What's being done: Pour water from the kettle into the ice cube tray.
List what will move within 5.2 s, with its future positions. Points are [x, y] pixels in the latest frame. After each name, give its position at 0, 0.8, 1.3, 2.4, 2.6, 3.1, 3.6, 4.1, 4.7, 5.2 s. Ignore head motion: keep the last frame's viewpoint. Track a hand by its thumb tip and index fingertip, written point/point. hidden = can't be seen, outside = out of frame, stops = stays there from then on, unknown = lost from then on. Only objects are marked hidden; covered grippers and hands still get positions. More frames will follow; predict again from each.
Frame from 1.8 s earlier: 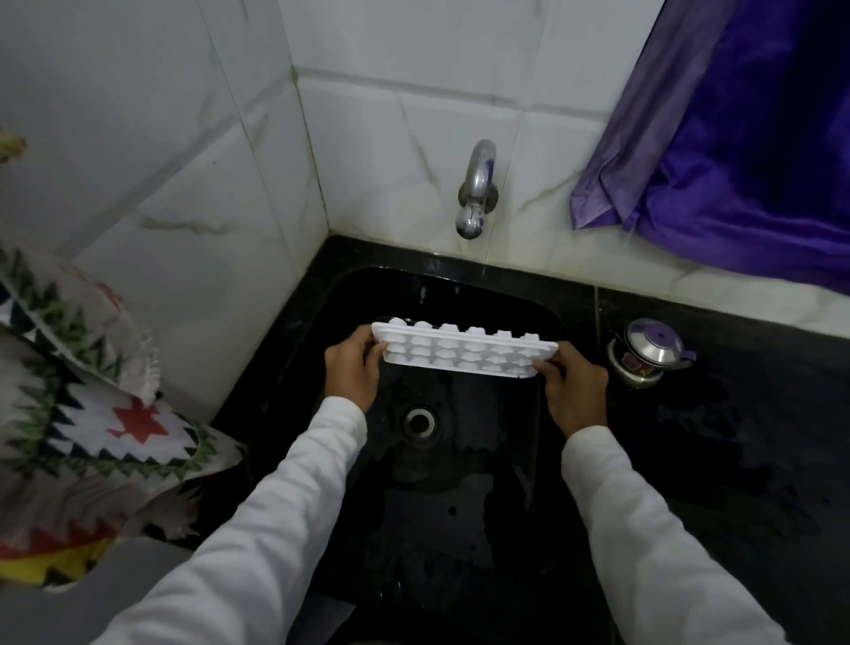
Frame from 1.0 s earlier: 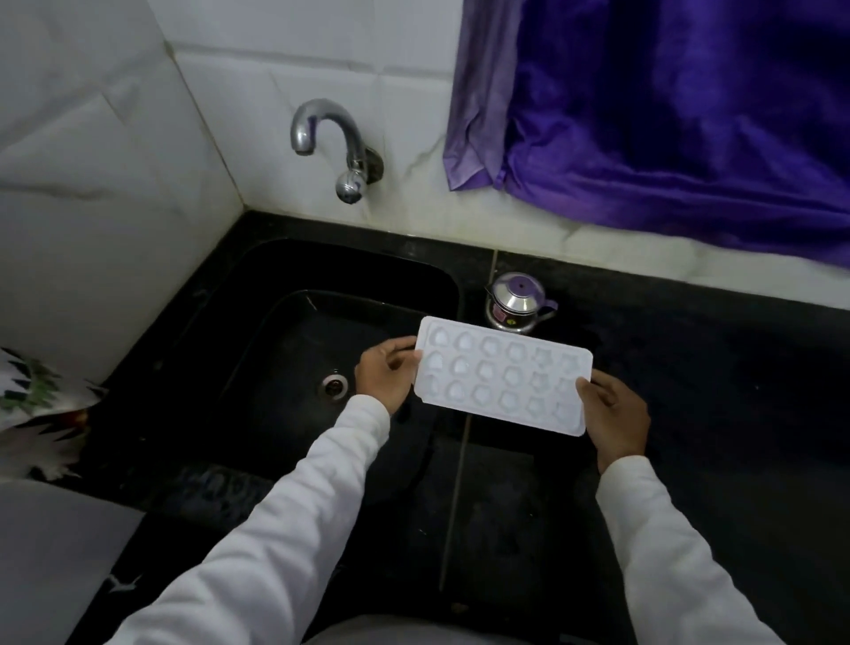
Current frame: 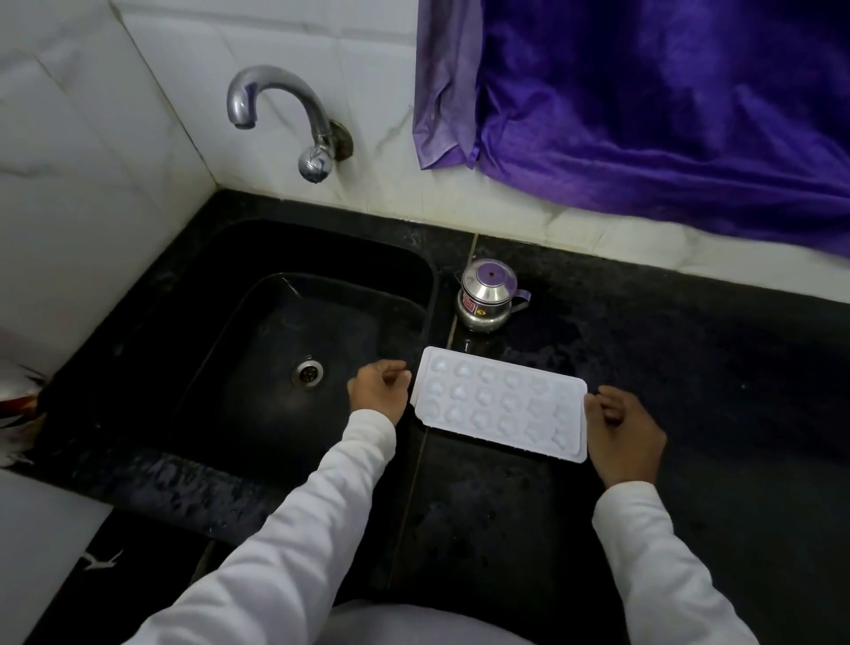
small steel kettle with lid: [487, 295] [488, 292] [491, 295] [505, 348] [501, 349] [498, 348] [500, 348] [502, 347] [520, 357] [523, 358]
left hand: [404, 375]/[407, 368] [462, 286]/[458, 270] [464, 281]/[473, 277] [400, 353]/[411, 341] [405, 359]/[416, 349] [411, 366]/[418, 353] stops
right hand: [589, 401]/[597, 394] [518, 282]/[516, 301] [524, 278]/[515, 305] [527, 317]/[547, 355] [522, 321]/[546, 351] [519, 320]/[537, 351] [521, 318]/[540, 353] [525, 317]/[540, 352] [543, 326]/[564, 363] [544, 329]/[565, 366]

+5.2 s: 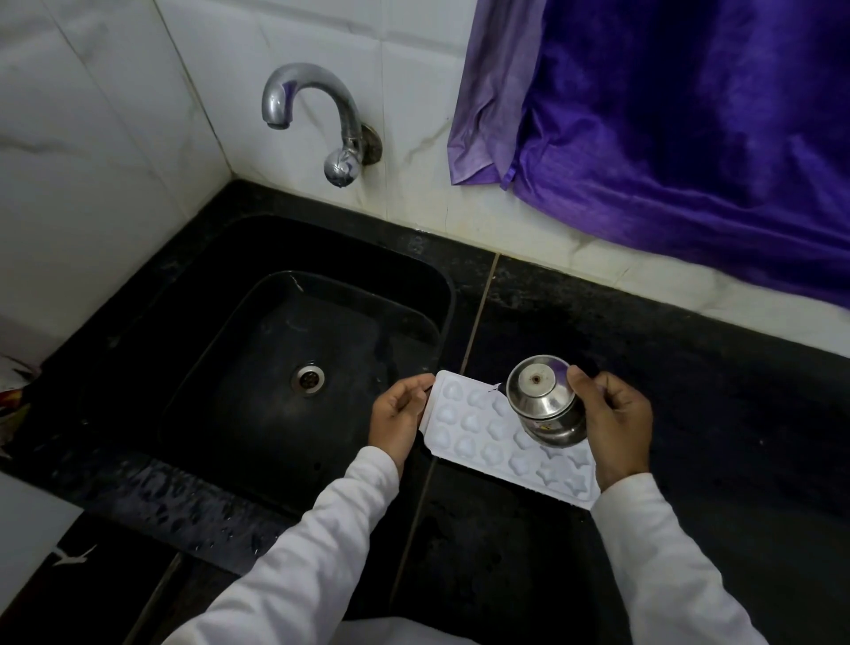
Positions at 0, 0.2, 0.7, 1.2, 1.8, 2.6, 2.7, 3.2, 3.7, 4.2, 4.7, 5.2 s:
small steel kettle with lid: [546, 398] [547, 397] [552, 396] [570, 403] [577, 409] [580, 410] [580, 412] [594, 414] [604, 426] [608, 428] [607, 429] [622, 430]
right hand: [571, 370]/[590, 411] [572, 369]/[591, 411] [579, 367]/[594, 410] [600, 375]/[611, 416] [606, 383]/[623, 425] [611, 383]/[618, 422] [610, 384]/[616, 422] [627, 388]/[640, 426] [635, 399]/[647, 440] [642, 403]/[652, 445] [643, 401]/[652, 444] [657, 404]/[669, 444]

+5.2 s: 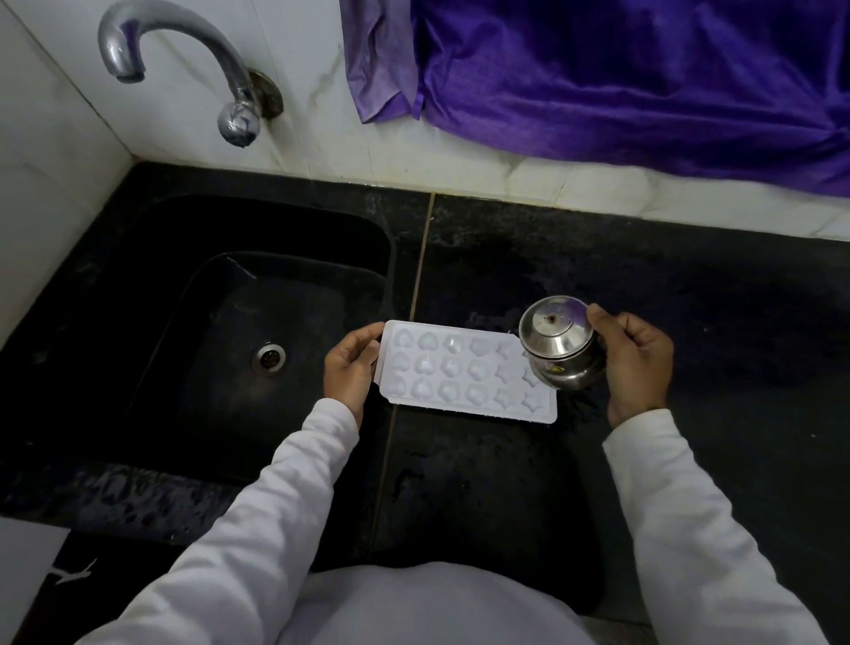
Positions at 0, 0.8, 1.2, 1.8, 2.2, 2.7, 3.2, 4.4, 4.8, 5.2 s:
small steel kettle with lid: [562, 340] [576, 348] [578, 347] [597, 344] [602, 352] [605, 352] [606, 352] [605, 374] [608, 375] [612, 370]
right hand: [592, 309]/[605, 344] [605, 316]/[615, 354] [609, 316]/[615, 350] [631, 315]/[636, 349] [635, 325]/[646, 359] [638, 325]/[643, 359] [640, 324]/[645, 361] [637, 345]/[649, 385] [638, 346]/[651, 386] [649, 344]/[653, 375]

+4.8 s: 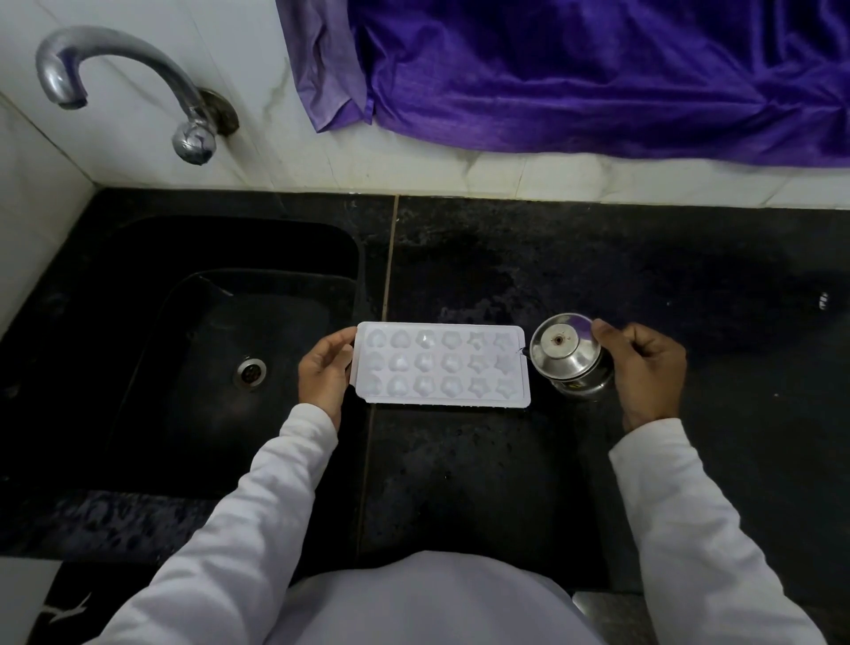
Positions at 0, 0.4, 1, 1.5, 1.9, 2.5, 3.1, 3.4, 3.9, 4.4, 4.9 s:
small steel kettle with lid: [571, 354] [574, 349] [545, 357] [544, 351] [545, 350] [524, 346] [512, 342] [513, 340] [515, 336] [486, 332] [478, 328]
right hand: [597, 323]/[612, 360] [605, 320]/[612, 349] [567, 324]/[585, 360] [566, 319]/[582, 353] [567, 316]/[583, 349] [544, 310]/[564, 348] [527, 306]/[550, 341] [530, 304]/[552, 339] [535, 301]/[558, 337] [505, 293]/[530, 330] [493, 291]/[521, 328]

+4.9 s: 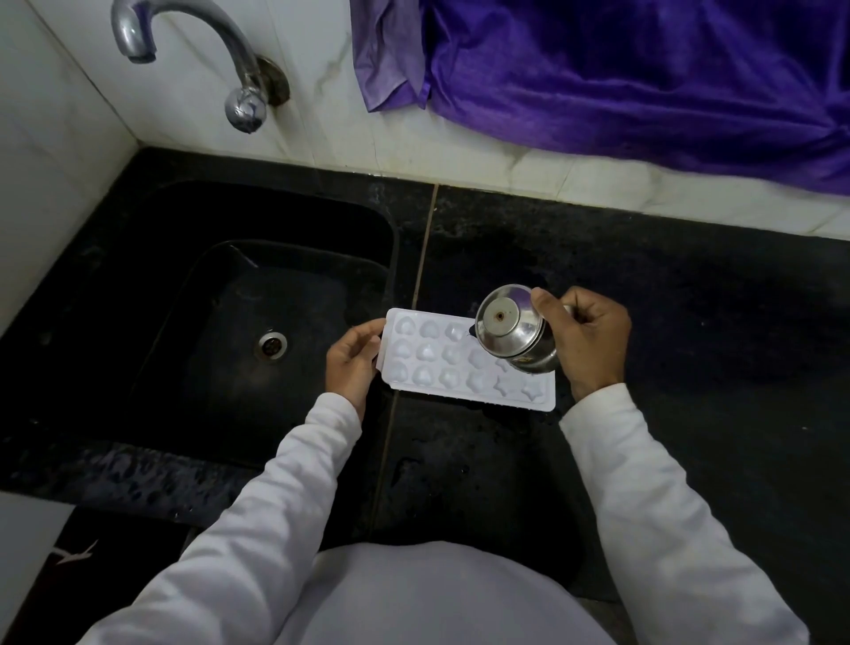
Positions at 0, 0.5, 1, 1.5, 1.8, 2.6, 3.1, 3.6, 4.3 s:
small steel kettle with lid: [517, 327] [517, 326] [520, 325] [513, 323] [495, 320] [485, 316] [485, 316] [482, 305] [457, 313]
left hand: [378, 343]/[390, 326] [377, 345]/[389, 327] [378, 344]/[390, 328] [378, 345]/[389, 329] [379, 345]/[390, 327] [378, 344]/[389, 326] [378, 345]/[390, 328] [366, 332]/[381, 322] [365, 331]/[381, 323]
right hand: [537, 292]/[561, 331] [538, 290]/[565, 328] [541, 287]/[566, 328] [535, 284]/[560, 325] [512, 282]/[540, 320] [495, 279]/[523, 314] [498, 278]/[525, 314] [499, 264]/[523, 305] [468, 275]/[495, 309]

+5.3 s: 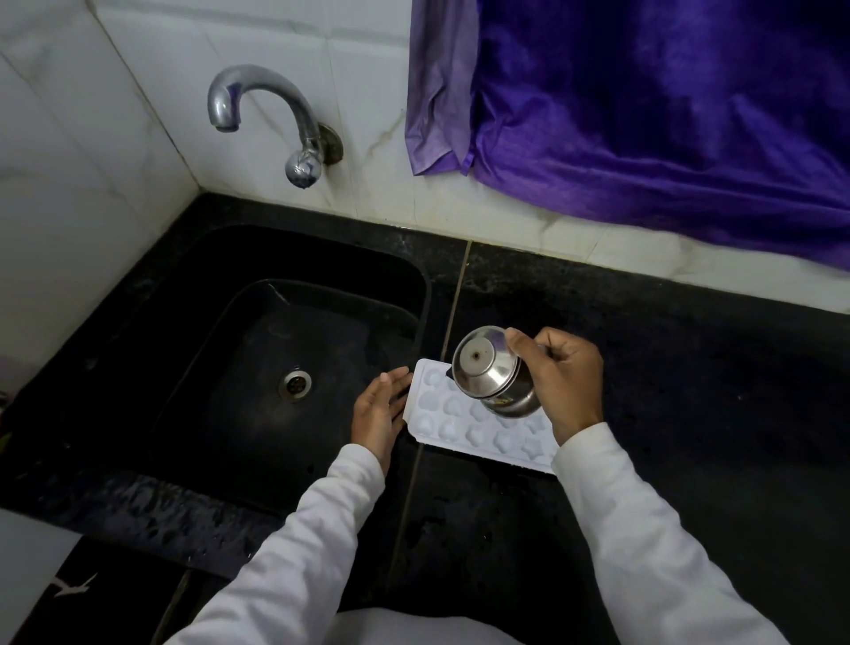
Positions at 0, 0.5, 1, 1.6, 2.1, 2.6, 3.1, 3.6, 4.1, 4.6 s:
small steel kettle with lid: [494, 370] [494, 393] [480, 402] [480, 398] [491, 398] [505, 410] [507, 410] [508, 410] [514, 410] [532, 419]
right hand: [510, 331]/[535, 370] [507, 353]/[537, 393] [488, 366]/[519, 401] [489, 362]/[518, 398] [505, 358]/[534, 398] [517, 373]/[545, 411] [518, 375]/[548, 413] [521, 374]/[549, 411] [529, 373]/[557, 414] [547, 384]/[576, 425]

